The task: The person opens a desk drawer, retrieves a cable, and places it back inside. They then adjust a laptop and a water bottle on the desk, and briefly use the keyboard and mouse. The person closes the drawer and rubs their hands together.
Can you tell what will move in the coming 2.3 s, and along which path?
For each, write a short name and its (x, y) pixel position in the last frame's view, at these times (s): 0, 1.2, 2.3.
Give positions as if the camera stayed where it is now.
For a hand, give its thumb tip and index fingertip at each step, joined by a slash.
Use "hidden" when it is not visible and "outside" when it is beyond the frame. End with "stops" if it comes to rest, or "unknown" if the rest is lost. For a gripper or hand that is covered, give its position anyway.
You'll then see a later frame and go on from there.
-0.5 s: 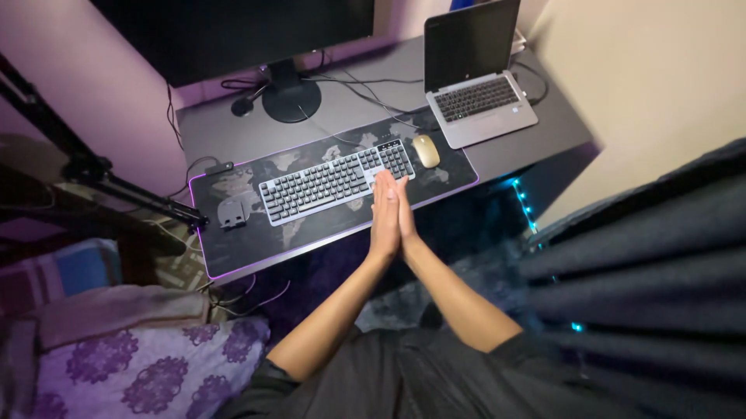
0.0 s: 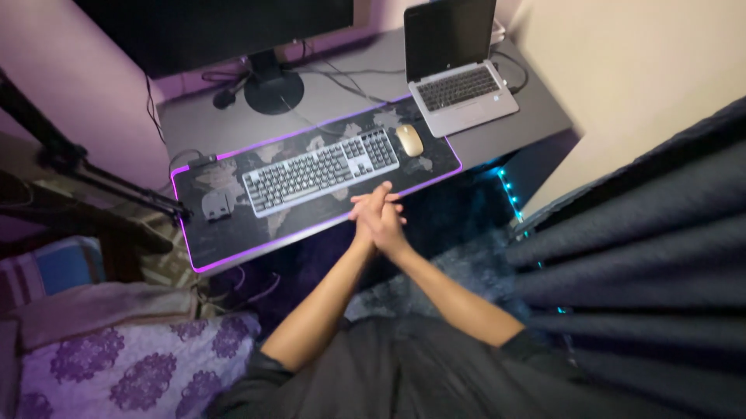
left hand: (380, 196)/(390, 189) (449, 208)/(440, 181) (436, 231)/(430, 201)
right hand: (359, 207)/(359, 189) (455, 221)/(432, 195) (463, 206)/(435, 180)

